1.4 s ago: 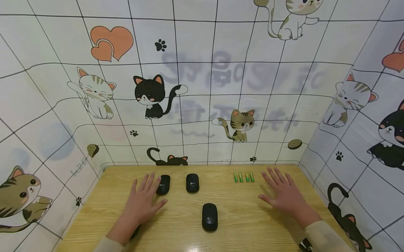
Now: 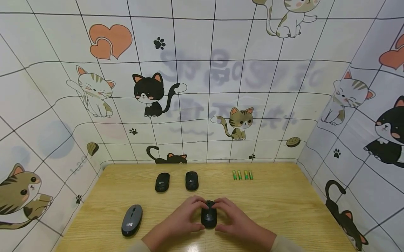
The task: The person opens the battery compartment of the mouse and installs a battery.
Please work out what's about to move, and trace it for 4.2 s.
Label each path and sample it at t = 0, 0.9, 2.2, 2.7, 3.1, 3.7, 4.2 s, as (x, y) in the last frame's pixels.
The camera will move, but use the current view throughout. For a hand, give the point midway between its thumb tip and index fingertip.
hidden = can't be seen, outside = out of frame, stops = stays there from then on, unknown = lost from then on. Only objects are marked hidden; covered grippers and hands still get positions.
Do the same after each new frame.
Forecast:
left hand: (209, 219) (209, 220) (212, 204) stops
right hand: (215, 218) (213, 219) (212, 205) (213, 203) stops

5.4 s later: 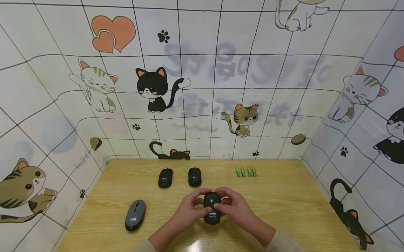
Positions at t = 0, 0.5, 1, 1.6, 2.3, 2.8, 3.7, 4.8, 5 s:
black battery cover: hidden (214, 194) (219, 188) (225, 184) (244, 186) (254, 190) stops
right hand: (216, 199) (216, 196) (222, 189) (227, 185) (246, 188) (256, 190) (254, 191) (257, 189) (257, 189)

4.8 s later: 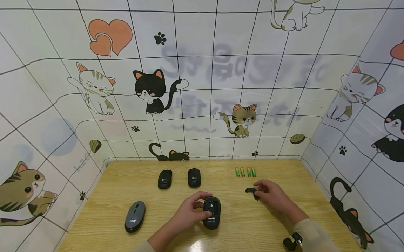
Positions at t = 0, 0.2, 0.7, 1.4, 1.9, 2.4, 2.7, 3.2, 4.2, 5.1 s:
green and gold battery: (254, 172) (254, 172) (254, 172) (254, 172) (254, 172) (255, 170) (256, 168) (249, 171) (227, 186) (215, 199)
right hand: (257, 189) (257, 189) (258, 179) (257, 171) (256, 172) (257, 170) (256, 168) (250, 171) (228, 185) (217, 193)

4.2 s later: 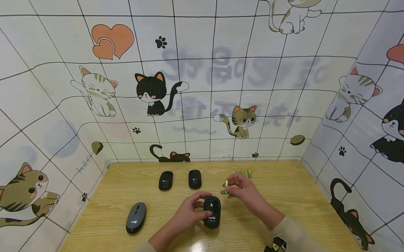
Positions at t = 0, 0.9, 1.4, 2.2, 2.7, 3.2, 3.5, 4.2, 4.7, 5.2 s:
green and gold battery: (227, 187) (216, 199) (215, 202) hidden hidden hidden hidden (217, 202) stops
right hand: (228, 185) (217, 194) (216, 197) (214, 199) (214, 198) (217, 198) stops

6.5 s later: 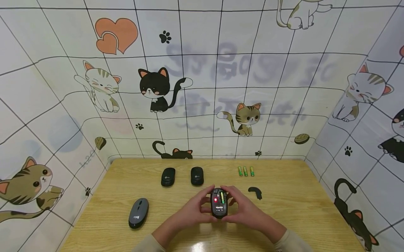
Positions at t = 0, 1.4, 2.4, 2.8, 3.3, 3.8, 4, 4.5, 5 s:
large black mouse: (219, 203) (240, 197) (245, 196) (246, 196) (245, 197) stops
green and gold battery: (222, 198) (242, 191) stops
left hand: (218, 202) (240, 195) (243, 195) (243, 194) (242, 194) (239, 192) (234, 189) (212, 180) (197, 178)
right hand: (222, 202) (243, 196) (246, 195) (247, 195) (247, 195) (245, 190) (242, 188) (224, 183) (209, 177)

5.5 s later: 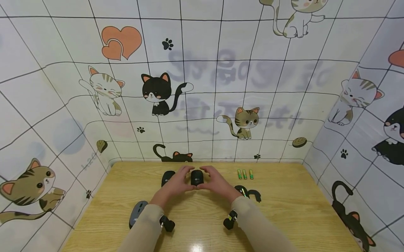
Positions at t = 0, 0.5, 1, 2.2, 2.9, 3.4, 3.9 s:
small black mouse: (197, 178) (197, 178) (197, 179) (203, 181) (207, 187) (209, 191) (210, 191)
left hand: (198, 178) (198, 177) (199, 181) (203, 181) (209, 187) (211, 189) (212, 189)
right hand: (201, 177) (200, 176) (199, 181) (204, 181) (210, 188) (211, 193) (214, 192)

